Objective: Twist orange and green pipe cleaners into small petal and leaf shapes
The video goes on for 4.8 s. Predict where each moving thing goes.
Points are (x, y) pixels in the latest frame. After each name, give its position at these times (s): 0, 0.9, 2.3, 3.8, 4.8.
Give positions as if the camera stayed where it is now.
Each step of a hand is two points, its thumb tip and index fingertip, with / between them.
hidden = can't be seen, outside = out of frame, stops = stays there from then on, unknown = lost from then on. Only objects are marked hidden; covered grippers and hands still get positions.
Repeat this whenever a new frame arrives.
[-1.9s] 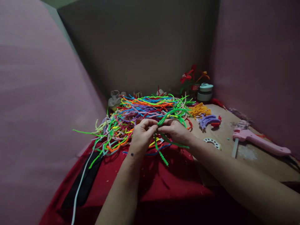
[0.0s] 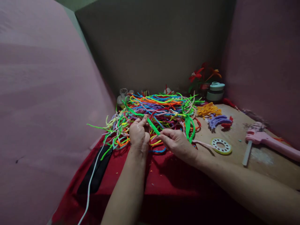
green pipe cleaner leaf: (149, 122) (154, 124) (163, 127) (159, 146) (186, 142)
left hand: (150, 113)/(143, 121) (155, 115)/(152, 117) (159, 122)/(156, 118) (164, 123)/(164, 122) (157, 114)/(154, 106)
right hand: (158, 136)/(159, 143) (158, 134)/(157, 142) (162, 129)/(164, 133) (163, 125)/(165, 125) (161, 114)/(161, 121)

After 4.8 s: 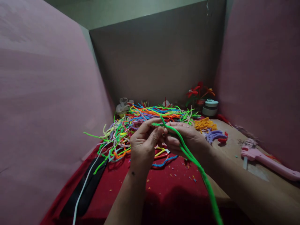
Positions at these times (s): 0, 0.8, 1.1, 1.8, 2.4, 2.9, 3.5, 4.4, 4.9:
green pipe cleaner leaf: (191, 157) (194, 160) (186, 161) (188, 162) (185, 166) (181, 149) (166, 130) (169, 136) (163, 133)
left hand: (163, 128)/(160, 119) (164, 140)/(165, 140) (162, 141)/(161, 142) (159, 136)/(157, 140) (159, 129)/(157, 130) (189, 158)/(184, 161) (169, 134)/(171, 136) (171, 132)/(166, 135) (165, 129)/(157, 133)
right hand: (166, 127)/(166, 134) (167, 147)/(172, 149) (167, 144)/(169, 147) (167, 143)/(170, 148) (165, 137)/(167, 138) (175, 118)/(179, 117) (175, 118)/(171, 120) (169, 140)/(171, 145) (169, 151)/(171, 156)

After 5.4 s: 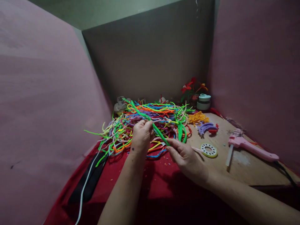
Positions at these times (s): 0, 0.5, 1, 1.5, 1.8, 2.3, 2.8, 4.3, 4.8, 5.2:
green pipe cleaner leaf: (153, 125) (154, 127) (157, 125) (157, 125) (159, 124) (160, 126) (160, 130) (165, 130) (172, 143) (169, 147)
left hand: (155, 121)/(149, 127) (156, 122)/(152, 128) (158, 124)/(152, 128) (158, 121)/(155, 126) (157, 122)/(154, 128) (158, 125)/(162, 123) (161, 129)/(164, 128) (162, 134)/(164, 133) (168, 141)/(167, 146) (165, 148)/(166, 151)
right hand: (167, 147)/(161, 143) (169, 142)/(165, 138) (159, 127)/(157, 130) (160, 127)/(160, 131) (162, 127)/(163, 130) (163, 127)/(166, 130) (164, 132)/(165, 134) (167, 128)/(167, 128) (176, 144)/(177, 147) (169, 145)/(166, 140)

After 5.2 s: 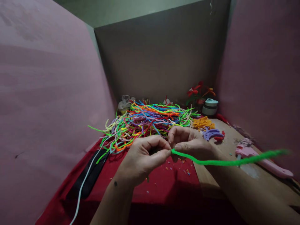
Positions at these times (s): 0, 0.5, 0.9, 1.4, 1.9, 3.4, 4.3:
green pipe cleaner leaf: (174, 152) (172, 162) (166, 163) (166, 155) (167, 146) (169, 150) (184, 178)
left hand: (170, 152)/(171, 156) (164, 157)/(173, 160) (161, 155)/(163, 160) (162, 155)/(162, 158) (166, 159)/(172, 162) (165, 154)/(164, 158) (173, 168)/(172, 174)
right hand: (175, 149)/(171, 144) (172, 162)/(173, 163) (171, 161)/(173, 167) (171, 156)/(169, 162) (169, 150)/(170, 154) (170, 152)/(173, 150) (200, 176)/(188, 188)

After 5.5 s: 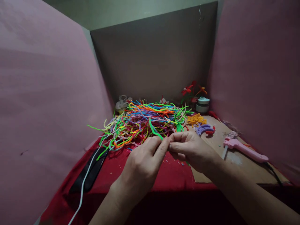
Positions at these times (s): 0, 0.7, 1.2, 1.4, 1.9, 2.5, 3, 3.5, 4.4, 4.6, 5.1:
green pipe cleaner leaf: (162, 138) (145, 146) (160, 152) (162, 150) (167, 146) (162, 136) (161, 135) (152, 124) (152, 133) (158, 140) (159, 138)
left hand: (163, 153)/(171, 138) (168, 158)/(173, 150) (166, 144)/(162, 151) (166, 145)/(166, 152) (168, 148)/(169, 144) (165, 137)/(162, 142) (163, 134)/(159, 142) unknown
right hand: (166, 147)/(170, 151) (173, 151)/(174, 152) (173, 150)/(170, 154) (172, 146)/(169, 150) (169, 142)/(172, 144) (165, 138)/(165, 141) (164, 138)/(164, 137) (166, 129)/(165, 135) (172, 140)/(168, 141) (163, 135)/(155, 136) (161, 137)/(163, 143)

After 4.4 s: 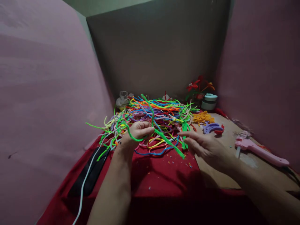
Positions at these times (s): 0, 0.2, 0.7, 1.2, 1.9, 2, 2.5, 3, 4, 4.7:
green pipe cleaner leaf: (157, 132) (165, 141) (166, 138) (166, 134) (171, 144) (170, 144) (172, 145) (168, 143) (168, 138) (169, 139)
left hand: (157, 129)/(152, 135) (164, 138)/(158, 142) (165, 134)/(161, 137) (165, 131)/(162, 134) (165, 129)/(163, 132) (164, 128)/(162, 131) (165, 127)/(166, 130) (162, 123)/(160, 129) (171, 131)/(162, 139) (172, 131)/(168, 135)
right hand: (182, 141)/(177, 142) (172, 135)/(162, 136) (168, 137)/(169, 143) (165, 136)/(165, 142) (164, 138)/(164, 141) (164, 140)/(163, 142) (166, 141)/(163, 143) (165, 143)/(164, 147) (168, 137)/(167, 143) (169, 137)/(167, 144)

